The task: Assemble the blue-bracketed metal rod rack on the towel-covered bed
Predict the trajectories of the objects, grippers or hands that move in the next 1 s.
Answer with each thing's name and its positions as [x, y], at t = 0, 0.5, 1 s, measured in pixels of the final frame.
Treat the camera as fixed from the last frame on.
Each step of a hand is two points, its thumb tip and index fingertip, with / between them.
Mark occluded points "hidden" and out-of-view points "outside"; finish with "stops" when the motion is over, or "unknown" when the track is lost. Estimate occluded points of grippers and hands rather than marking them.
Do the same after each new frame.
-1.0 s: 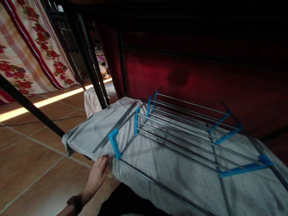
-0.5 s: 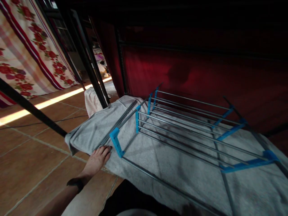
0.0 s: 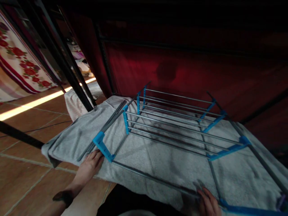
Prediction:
left hand: [102, 159]/[105, 155] [113, 165]/[116, 157] [115, 163]/[116, 157]

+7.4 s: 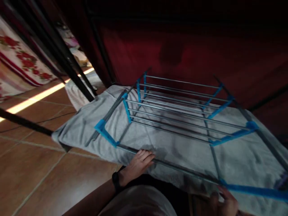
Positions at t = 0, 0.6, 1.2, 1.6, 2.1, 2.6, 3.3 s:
left hand: [152, 163]/[155, 157] [114, 152]/[113, 146] [118, 150]/[120, 145] [115, 150]/[117, 144] [112, 151]/[115, 146] [119, 151]/[120, 148] [119, 151]/[121, 146]

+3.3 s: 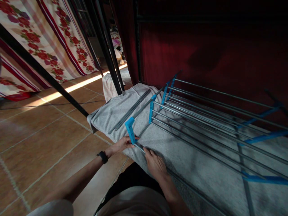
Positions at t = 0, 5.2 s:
right hand: [149, 157]/[144, 149] outside

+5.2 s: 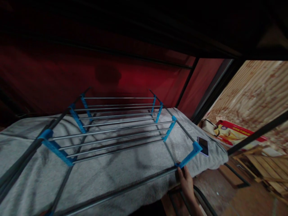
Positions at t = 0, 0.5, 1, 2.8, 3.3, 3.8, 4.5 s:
right hand: [179, 169]/[179, 164] [191, 153]/[195, 144] [197, 141]/[191, 136] unknown

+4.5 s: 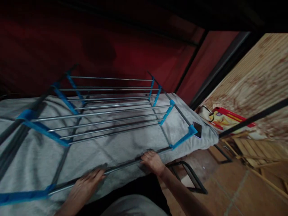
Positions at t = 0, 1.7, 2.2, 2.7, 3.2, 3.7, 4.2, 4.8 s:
loose silver metal rod: outside outside outside outside outside [109, 164] [130, 168] [132, 166]
left hand: [99, 178]/[104, 173] outside outside outside outside outside [80, 202]/[83, 197] [91, 183]/[88, 185]

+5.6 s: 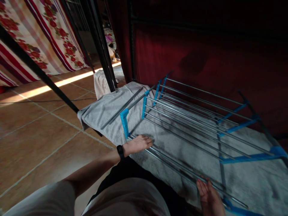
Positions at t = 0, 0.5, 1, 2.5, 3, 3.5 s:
loose silver metal rod: [179, 166] [177, 161] [169, 151] [176, 160] [173, 159] [178, 164]
left hand: [149, 145]/[149, 147] [152, 148]/[152, 147] [151, 143]/[153, 142] [149, 146]/[156, 146] [157, 150]/[160, 149] [158, 152]/[159, 150]
right hand: [208, 183]/[206, 182] [210, 182]/[207, 180] [218, 180]/[216, 180] [225, 190]/[222, 189] [220, 195]/[217, 190] [213, 191]/[210, 190]

